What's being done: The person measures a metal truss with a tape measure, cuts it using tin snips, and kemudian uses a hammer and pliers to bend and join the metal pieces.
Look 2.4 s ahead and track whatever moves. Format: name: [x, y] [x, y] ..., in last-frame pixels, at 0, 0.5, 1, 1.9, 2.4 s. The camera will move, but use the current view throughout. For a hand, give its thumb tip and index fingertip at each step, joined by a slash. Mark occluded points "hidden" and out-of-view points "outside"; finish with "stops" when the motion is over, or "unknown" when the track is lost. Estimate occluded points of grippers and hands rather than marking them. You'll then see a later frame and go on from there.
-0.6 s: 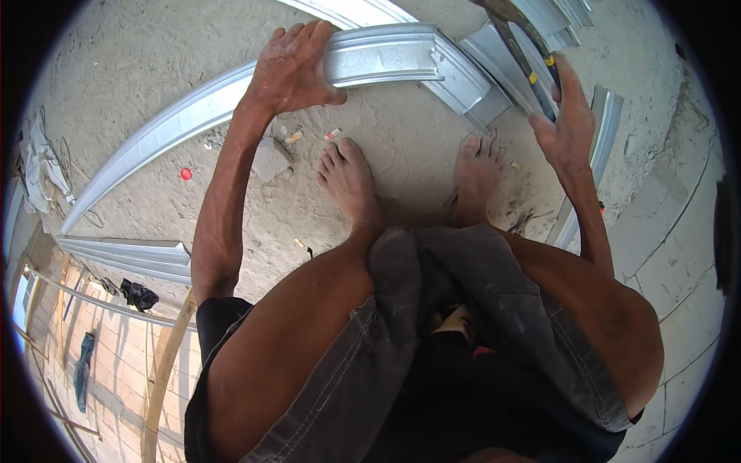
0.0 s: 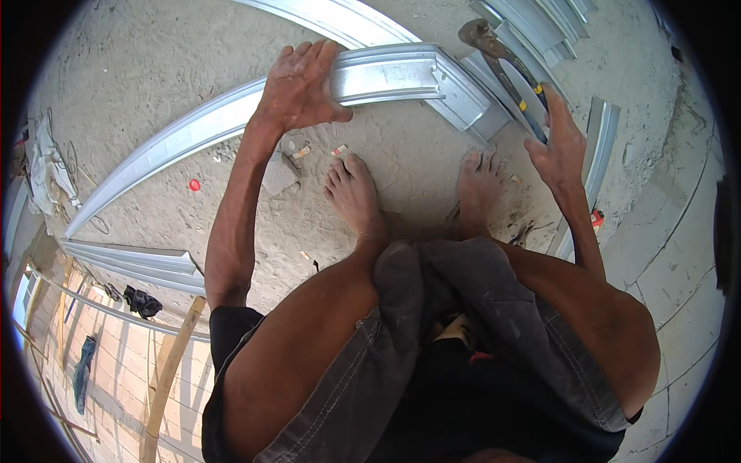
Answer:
long silver metal truss channel: [237, 109] [273, 153] [252, 205] [221, 105] [241, 99]
pincer pliers with black and yellow handles: [507, 63] [583, 92] [588, 92] [529, 86] [499, 115]
left hand: [338, 108]/[333, 52] [313, 174]/[278, 104] [297, 255]/[210, 173] [320, 110]/[317, 48] [339, 93]/[332, 41]
right hand: [531, 136]/[540, 84] [563, 148]/[569, 105] [563, 154]/[577, 108] [550, 148]/[549, 101] [531, 132]/[536, 95]

